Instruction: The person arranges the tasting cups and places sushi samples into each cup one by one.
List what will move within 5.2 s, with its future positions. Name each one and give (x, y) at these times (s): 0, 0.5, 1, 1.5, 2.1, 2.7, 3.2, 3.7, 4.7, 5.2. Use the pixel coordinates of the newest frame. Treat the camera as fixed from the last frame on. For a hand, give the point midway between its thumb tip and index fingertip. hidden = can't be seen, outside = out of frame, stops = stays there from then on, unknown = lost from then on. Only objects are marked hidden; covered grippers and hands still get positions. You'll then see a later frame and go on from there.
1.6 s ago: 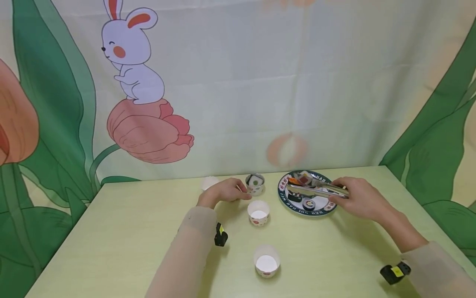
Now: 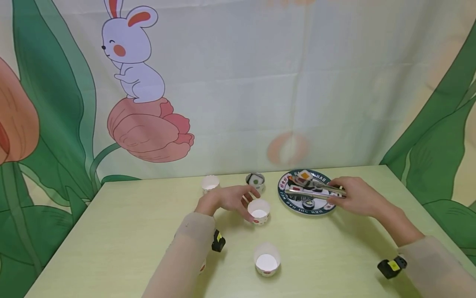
metal serving tongs: (316, 190) (313, 189) (311, 188) (311, 189) (314, 188) (310, 191) (304, 192) (300, 192) (290, 196) (288, 195)
square sushi roll with red center: (295, 193) (295, 193) (295, 193) (295, 193) (293, 193) (286, 194) (280, 196) (275, 196) (263, 201) (261, 200)
right hand: (312, 188) (310, 188) (308, 188) (309, 189) (310, 189) (306, 190) (302, 192) (298, 193) (289, 195) (287, 195)

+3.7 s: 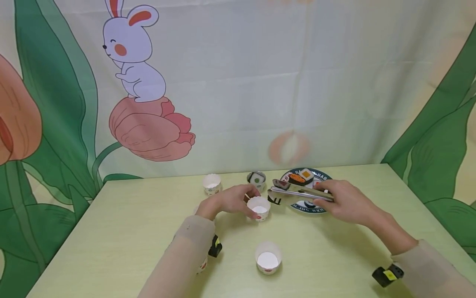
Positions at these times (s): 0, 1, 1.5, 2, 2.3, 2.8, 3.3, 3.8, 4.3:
metal serving tongs: (301, 191) (291, 195) (289, 194) (286, 197) (285, 198) (283, 199) (284, 200) (284, 200) (287, 196)
square sushi roll with red center: (276, 195) (264, 200) (262, 199) (260, 200) (260, 200) (259, 200) (259, 202) (259, 205) (261, 207)
right hand: (299, 193) (290, 195) (288, 194) stops

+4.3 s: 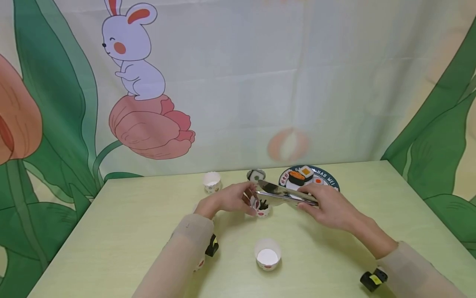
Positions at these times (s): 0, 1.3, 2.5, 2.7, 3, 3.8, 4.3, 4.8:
metal serving tongs: (286, 193) (306, 182) (314, 178) (313, 179) (311, 180) stops
left hand: (249, 198) (244, 192) (253, 207) (255, 213) (256, 226) (257, 242) stops
right hand: (285, 194) (302, 185) (311, 180) (310, 181) (309, 182) stops

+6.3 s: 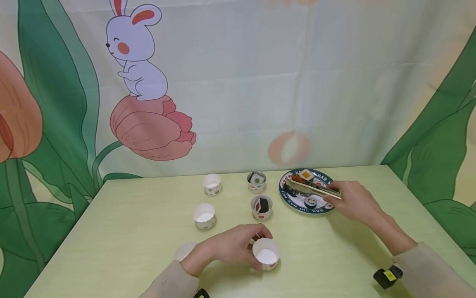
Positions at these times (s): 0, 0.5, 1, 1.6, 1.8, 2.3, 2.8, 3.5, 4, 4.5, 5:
metal serving tongs: (315, 188) (314, 189) (315, 189) (316, 188) (316, 187) (315, 188) (314, 189) (314, 192) (314, 195) (315, 201) (314, 206)
orange roe sushi: (292, 185) (292, 185) (292, 186) (290, 184) (290, 184) (287, 185) (285, 186) (282, 189) (282, 193) (280, 201) (278, 207)
right hand: (311, 189) (311, 189) (311, 191) (311, 188) (310, 188) (310, 188) (310, 189) (309, 193) (310, 194) (309, 200) (310, 205)

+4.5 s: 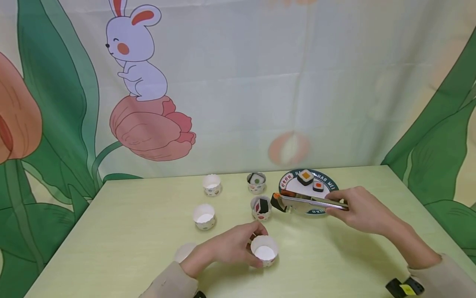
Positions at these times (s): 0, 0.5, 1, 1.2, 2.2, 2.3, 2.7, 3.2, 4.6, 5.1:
metal serving tongs: (315, 201) (314, 206) (314, 213) (313, 214) (306, 228) (305, 228) (302, 230) (298, 232) (311, 218) (315, 211)
orange roe sushi: (280, 202) (278, 208) (277, 217) (276, 220) (267, 238) (267, 238) (265, 240) (263, 242) (266, 248) (266, 248)
right hand: (309, 201) (310, 205) (310, 209) (310, 212) (304, 223) (303, 224) (300, 224) (299, 225) (308, 214) (311, 210)

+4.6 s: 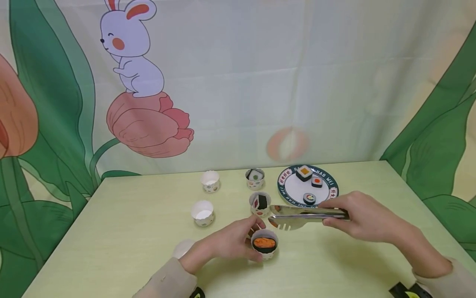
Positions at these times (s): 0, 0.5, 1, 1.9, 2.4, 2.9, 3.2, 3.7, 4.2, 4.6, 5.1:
metal serving tongs: (309, 214) (314, 208) (319, 200) (330, 194) (330, 193) (330, 194) (330, 195) (330, 196) (330, 196) (330, 195) (321, 194)
small round sushi roll: (309, 199) (309, 199) (309, 199) (309, 199) (309, 199) (309, 199) (309, 199) (309, 199) (309, 199) (309, 197) (299, 197)
white paper tasting cup: (184, 249) (184, 249) (184, 249) (184, 249) (184, 249) (184, 249) (184, 249) (189, 254) (193, 250) (196, 249) (198, 249)
left hand: (256, 233) (254, 234) (246, 229) (224, 231) (211, 237) (200, 239) (194, 238) (190, 242) (193, 241) (196, 240) (198, 239)
right hand: (306, 210) (309, 206) (314, 198) (324, 193) (324, 193) (323, 194) (324, 195) (324, 196) (324, 196) (324, 195) (317, 193)

